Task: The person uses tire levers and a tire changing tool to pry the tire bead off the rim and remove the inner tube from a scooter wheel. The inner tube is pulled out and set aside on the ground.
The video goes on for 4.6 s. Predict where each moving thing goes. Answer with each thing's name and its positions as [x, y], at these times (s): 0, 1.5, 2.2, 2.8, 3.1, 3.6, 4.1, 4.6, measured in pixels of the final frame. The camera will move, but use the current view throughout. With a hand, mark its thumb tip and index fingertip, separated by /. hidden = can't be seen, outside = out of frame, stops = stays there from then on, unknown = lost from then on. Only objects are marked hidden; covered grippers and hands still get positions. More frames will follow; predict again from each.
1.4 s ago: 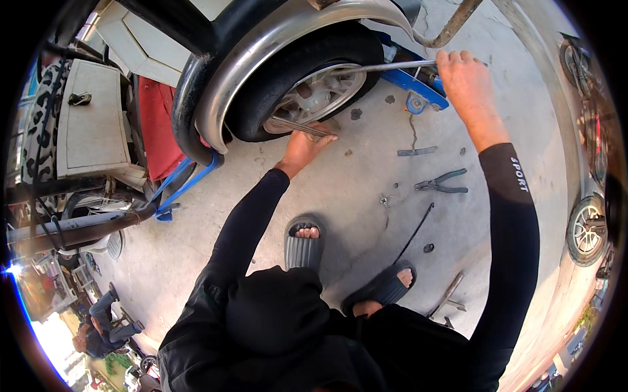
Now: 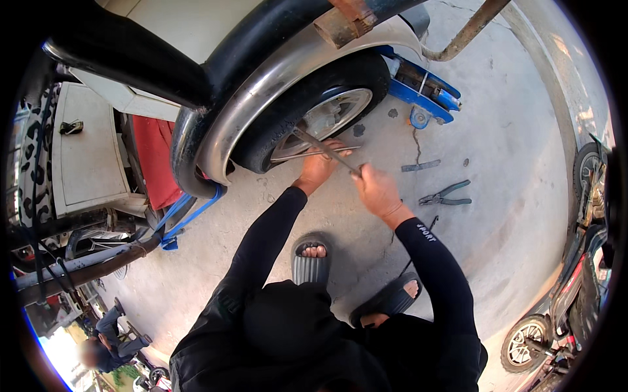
long steel tire lever: [334, 155] [427, 112] [351, 146] [434, 124] [449, 118] [451, 108] [382, 144] [375, 137]
scooter wheel with black tire: [314, 113] [314, 113] [314, 113] [314, 113] [324, 109] stops
left hand: [349, 153]/[346, 146] [342, 151]/[334, 146] [332, 147]/[323, 145] [282, 181]/[260, 168] [281, 149]/[238, 134] [277, 153]/[243, 140] [277, 154]/[243, 141] [271, 157]/[248, 141]
right hand: [352, 176]/[360, 173] [476, 135]/[485, 133] [350, 185]/[357, 187] [457, 128]/[461, 125] [474, 149]/[476, 146] [481, 130]/[483, 123] [383, 175]/[386, 192] [390, 159]/[394, 168]

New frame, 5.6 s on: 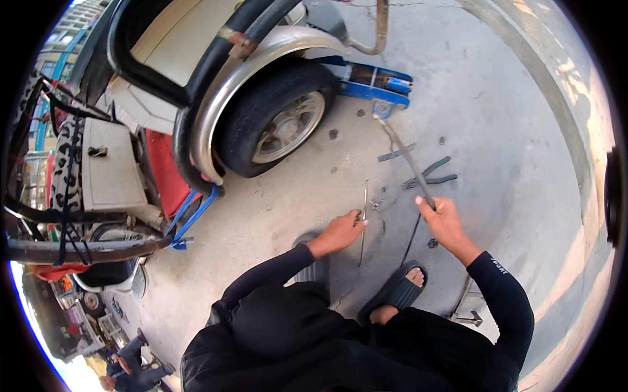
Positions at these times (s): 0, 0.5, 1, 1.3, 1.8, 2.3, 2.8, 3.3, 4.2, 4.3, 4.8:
long steel tire lever: [410, 162] [399, 217] [389, 215] [391, 214] [398, 215] [341, 148] [283, 112] [281, 118] [290, 143] [290, 142] [302, 146]
right hand: [418, 200]/[433, 218] [419, 235]/[422, 235] [405, 230]/[407, 233] [409, 226]/[410, 228] [414, 224]/[416, 226] [387, 176]/[395, 173] [312, 120]/[324, 112] [313, 134]/[318, 127] [331, 185]/[322, 147] [335, 177]/[325, 147] [349, 175]/[353, 170]

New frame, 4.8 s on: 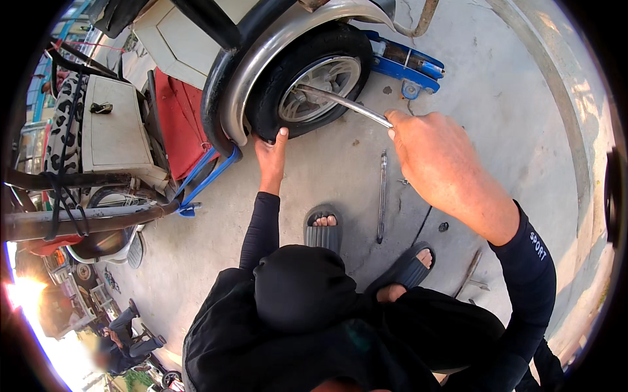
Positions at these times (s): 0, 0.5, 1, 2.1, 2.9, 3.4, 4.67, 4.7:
long steel tire lever: [361, 109] [344, 87] [343, 118] [365, 71] [318, 66] [426, 83] [368, 96] [372, 93]
scooter wheel with black tire: [313, 83] [316, 86] [315, 85] [313, 85] [301, 88] [300, 94] [318, 84] [315, 84]
left hand: [285, 129]/[264, 118] [287, 129]/[266, 118] [289, 129]/[267, 118] [291, 122]/[262, 107] [280, 121]/[256, 112] [285, 121]/[262, 110] [293, 129]/[280, 121] [291, 131]/[277, 122]
right hand: [406, 146]/[409, 143] [384, 106]/[386, 101] [371, 150]/[371, 130] [409, 87]/[422, 85] [365, 72]/[364, 70] [363, 93]/[360, 87] [404, 97]/[402, 91] [410, 97]/[409, 91]

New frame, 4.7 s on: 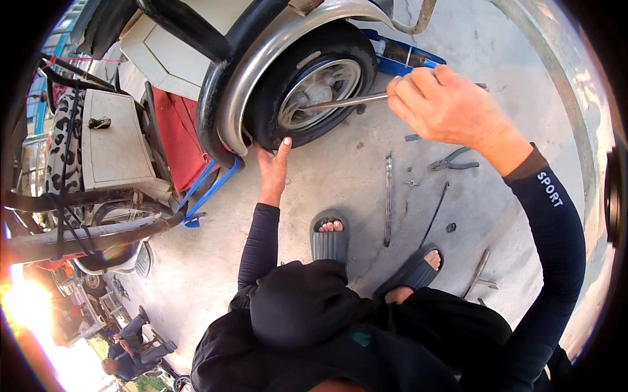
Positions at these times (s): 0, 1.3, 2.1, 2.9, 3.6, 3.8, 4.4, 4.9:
long steel tire lever: [371, 97] [344, 128] [390, 78] [382, 49] [328, 119] [334, 140] [356, 198] [359, 200]
left hand: [291, 137]/[276, 128] [289, 137]/[266, 118] [281, 138]/[267, 119] [281, 141]/[267, 122] [284, 138]/[268, 119] [277, 147]/[266, 124] [257, 124]/[263, 109] [252, 130]/[261, 114]
right hand: [412, 99]/[411, 94] [372, 154]/[376, 140] [443, 97]/[440, 86] [417, 47]/[416, 40] [333, 150]/[339, 150] [337, 167]/[345, 168] [358, 212]/[366, 208] [296, 155]/[301, 128]

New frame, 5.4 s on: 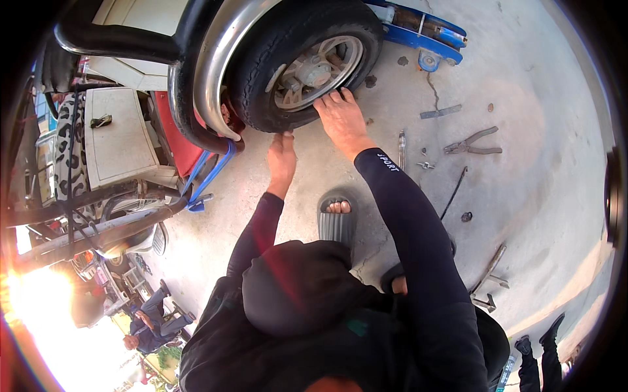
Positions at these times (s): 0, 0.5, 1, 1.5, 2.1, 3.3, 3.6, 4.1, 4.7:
scooter wheel with black tire: [310, 69] [311, 66] [315, 67] [312, 66] [315, 70] [302, 67] [299, 65] [292, 66] [302, 65]
left hand: [288, 133]/[290, 125] [309, 126]/[309, 121] [310, 121]/[309, 118] [310, 125]/[309, 119] [311, 125]/[308, 121] [326, 101]/[331, 97] [312, 109]/[307, 110] [303, 104]/[297, 105] [320, 99]/[316, 98]
right hand: [324, 112]/[320, 105] [340, 116]/[336, 106] [357, 88]/[351, 81] [343, 103]/[341, 97] [352, 94]/[350, 89] [340, 119]/[335, 106] [335, 121]/[331, 107] [338, 123]/[333, 107] [343, 117]/[338, 102]

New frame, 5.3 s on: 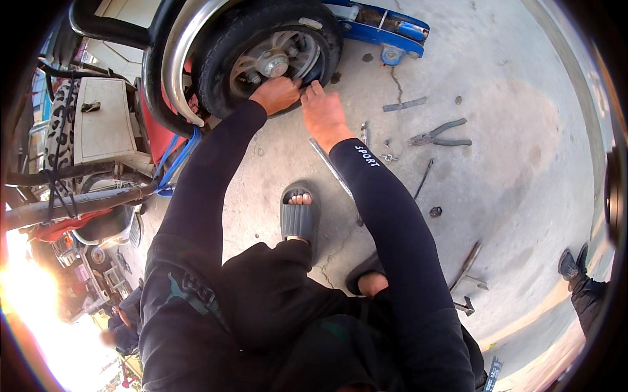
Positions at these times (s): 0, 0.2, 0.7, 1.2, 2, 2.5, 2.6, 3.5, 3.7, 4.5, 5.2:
scooter wheel with black tire: [272, 62] [272, 61] [272, 63] [278, 63] [287, 59] [274, 58] [275, 62] [261, 61] stops
black rubber inner tube: hidden hidden hidden hidden [319, 88] [305, 86] [308, 85] [300, 96] [308, 101] [301, 107] [285, 132]
left hand: [288, 92]/[287, 91] [288, 92]/[287, 91] [291, 90]/[294, 86] [296, 98]/[295, 94] [298, 100]/[300, 95] [293, 113]/[291, 97] [295, 110]/[293, 96] [305, 131]/[284, 102] [306, 118]/[298, 114] [299, 159]/[305, 149] [280, 180]/[276, 170]
right hand: [309, 108]/[307, 93] [310, 108]/[307, 93] [311, 108]/[307, 93] [311, 108]/[309, 96] [315, 83]/[321, 94] [307, 91]/[315, 113] [310, 91]/[316, 112] [310, 104]/[312, 119] [317, 49]/[303, 64] [310, 122]/[315, 127] [297, 130]/[310, 143]

